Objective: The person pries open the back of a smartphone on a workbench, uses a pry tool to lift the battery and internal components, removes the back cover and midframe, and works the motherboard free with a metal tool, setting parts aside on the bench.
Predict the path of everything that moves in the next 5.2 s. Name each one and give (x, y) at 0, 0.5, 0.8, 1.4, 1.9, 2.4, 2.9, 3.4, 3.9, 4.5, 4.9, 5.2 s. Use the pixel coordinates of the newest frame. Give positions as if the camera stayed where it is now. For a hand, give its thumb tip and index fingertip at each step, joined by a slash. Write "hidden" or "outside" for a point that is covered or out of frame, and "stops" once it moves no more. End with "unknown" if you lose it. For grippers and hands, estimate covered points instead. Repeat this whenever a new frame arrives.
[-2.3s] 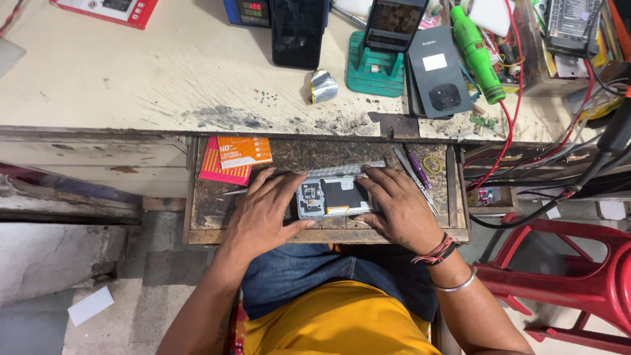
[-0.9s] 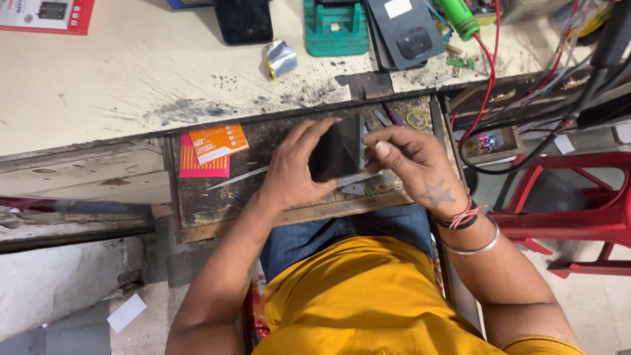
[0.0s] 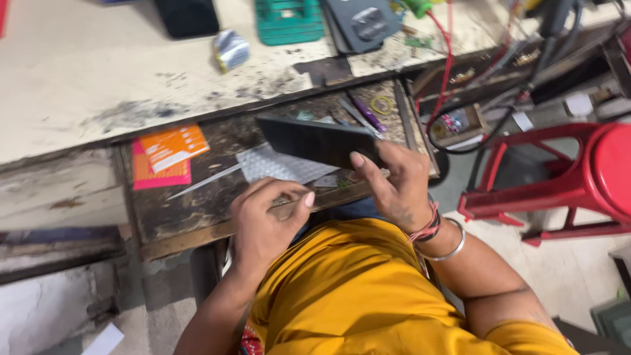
smartphone with back cover removed: (320, 141) (303, 152) (290, 143) (285, 146) (286, 148) (283, 151) (286, 153) (289, 152) (286, 146) (288, 152) (286, 152) (279, 152)
SIM ejector pin on an elastic cord: hidden hidden (502, 27) (484, 30) (432, 47) (426, 57) (408, 75) (415, 71) hidden hidden hidden hidden
left hand: (314, 196)/(302, 182) (312, 177)/(296, 110) (301, 169)/(277, 102) (296, 170)/(271, 100) (291, 169)/(287, 102) (294, 165)/(283, 112) (299, 162)/(285, 112) (300, 167)/(288, 111) (291, 171)/(282, 105) (289, 171)/(293, 113) (285, 173)/(291, 114) (287, 178)/(292, 117)
right hand: (361, 158)/(379, 167) (472, 63)/(473, 61) (474, 40)/(491, 37) (441, 73)/(445, 63) (340, 132)/(342, 129) (339, 134)/(345, 129) (329, 135)/(336, 133) (325, 137)/(332, 135) (426, 85)/(436, 89) (331, 137)/(328, 126) stops

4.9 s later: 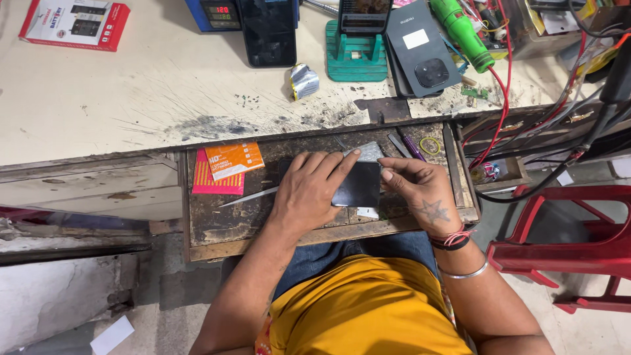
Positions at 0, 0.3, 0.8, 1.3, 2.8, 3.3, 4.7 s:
left hand: (338, 203)/(356, 150) (339, 209)/(356, 152) (338, 205)/(354, 149) (339, 207)/(355, 151) (343, 203)/(356, 152) (342, 205)/(354, 152) (334, 200)/(341, 164)
right hand: (386, 175)/(381, 164) (384, 173)/(382, 163) (379, 167)/(372, 159) (382, 176)/(375, 162) (386, 173)/(374, 164) (390, 171)/(384, 161) (264, 115)/(253, 113)

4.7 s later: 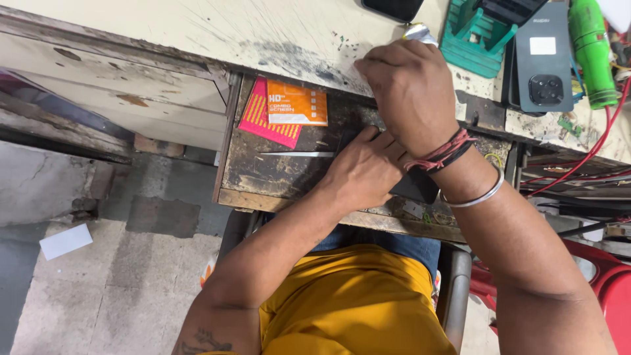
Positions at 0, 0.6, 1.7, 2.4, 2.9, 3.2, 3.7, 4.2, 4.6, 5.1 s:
smartphone with back cover removed: (406, 177) (440, 188) (452, 186) (453, 188) (456, 186) (462, 187) (460, 182) (463, 182) (461, 186) (459, 188)
left hand: (386, 190)/(411, 156) (417, 217)/(470, 149) (426, 205)/(473, 169) (425, 210)/(474, 172) (431, 208)/(477, 168) (432, 206)/(482, 170) (430, 203)/(482, 164) (430, 202)/(482, 164) (431, 205)/(482, 165) (433, 206)/(486, 163)
right hand: (370, 75)/(359, 67) (486, 198)/(510, 186) (496, 196)/(508, 179) (497, 202)/(509, 187) (499, 196)/(514, 185) (501, 194)/(519, 185) (491, 193)/(512, 183) (482, 201)/(503, 190) (485, 204)/(501, 192) (486, 208)/(500, 196)

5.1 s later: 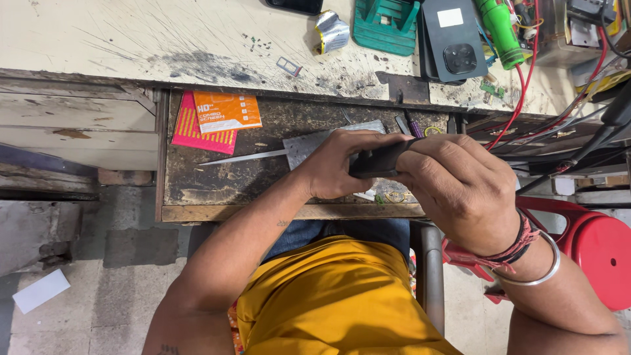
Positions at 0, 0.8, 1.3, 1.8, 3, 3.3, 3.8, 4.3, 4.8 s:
smartphone with back cover removed: (381, 161) (379, 161) (380, 157) (381, 150) (387, 146) (381, 148) (378, 153) stops
left hand: (370, 183)/(406, 133) (372, 185)/(404, 136) (369, 180)/(403, 135) (366, 175)/(402, 131) (388, 175)/(403, 126) (370, 176)/(404, 127) (368, 176)/(402, 129) (371, 179)/(397, 128) (374, 181)/(401, 130)
right hand: (401, 175)/(403, 160) (405, 177)/(407, 158) (400, 166)/(411, 148) (406, 167)/(391, 150) (409, 176)/(393, 151) (414, 170)/(392, 151) (415, 167)/(396, 149) (412, 163)/(398, 147) (405, 165)/(408, 147)

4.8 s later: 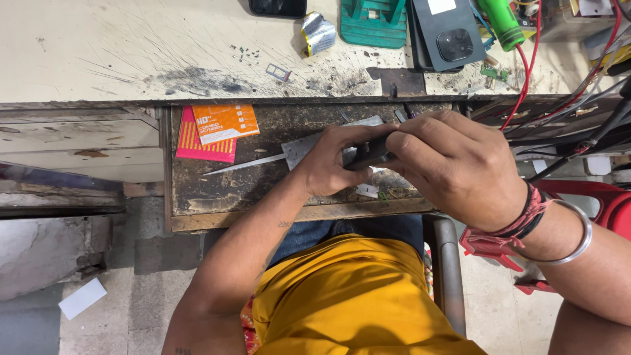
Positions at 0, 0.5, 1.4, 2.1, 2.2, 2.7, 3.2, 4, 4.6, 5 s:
smartphone with back cover removed: (371, 153) (375, 151) (380, 149) (360, 135) (356, 133) (350, 128) (335, 125) (320, 123) (309, 118) (307, 116)
left hand: (373, 179)/(395, 126) (363, 179)/(397, 128) (356, 178)/(390, 129) (352, 153)/(364, 124) (349, 150)/(357, 128) (349, 142)/(356, 133) (348, 130)/(359, 116) (334, 119)/(345, 106) (324, 114)/(331, 97) (321, 112)/(323, 92)
right hand: (397, 163)/(397, 145) (398, 160)/(407, 137) (389, 145)/(421, 129) (377, 136)/(391, 124) (366, 141)/(380, 130) (347, 144)/(367, 141) (347, 159)/(364, 154) (350, 158)/(363, 154) (350, 149)/(360, 147) (342, 156)/(361, 147)

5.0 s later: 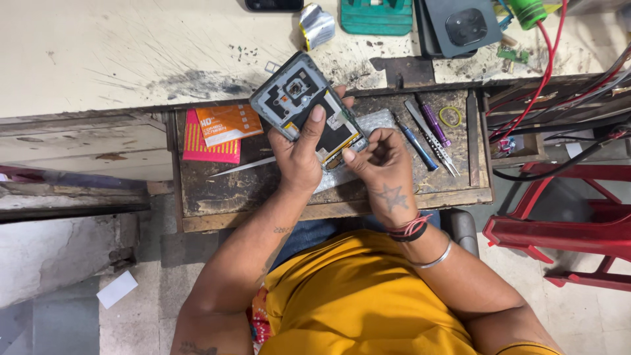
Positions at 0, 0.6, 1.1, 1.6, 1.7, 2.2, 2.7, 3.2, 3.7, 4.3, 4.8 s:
smartphone with back cover removed: (309, 112) (301, 114) (304, 115) (308, 127) (308, 128) (335, 131) (356, 168) (358, 166) (364, 161) (368, 163) (361, 161)
left hand: (320, 108)/(322, 87) (309, 109)/(309, 83) (309, 111)/(301, 81) (312, 120)/(292, 90) (313, 121)/(291, 91) (271, 180)/(321, 97) (310, 156)/(371, 153) (326, 164)/(366, 142) (331, 165)/(367, 142) (337, 155)/(377, 148) (327, 158)/(364, 155)
right hand: (347, 152)/(367, 142) (345, 149)/(349, 160) (344, 156)/(349, 161) (350, 166)/(356, 167) (350, 166)/(357, 169) (391, 143)/(390, 142) (413, 131)/(408, 134) (398, 152)/(406, 138) (406, 131)/(411, 125) (397, 132)/(407, 127) (383, 150)/(389, 146)

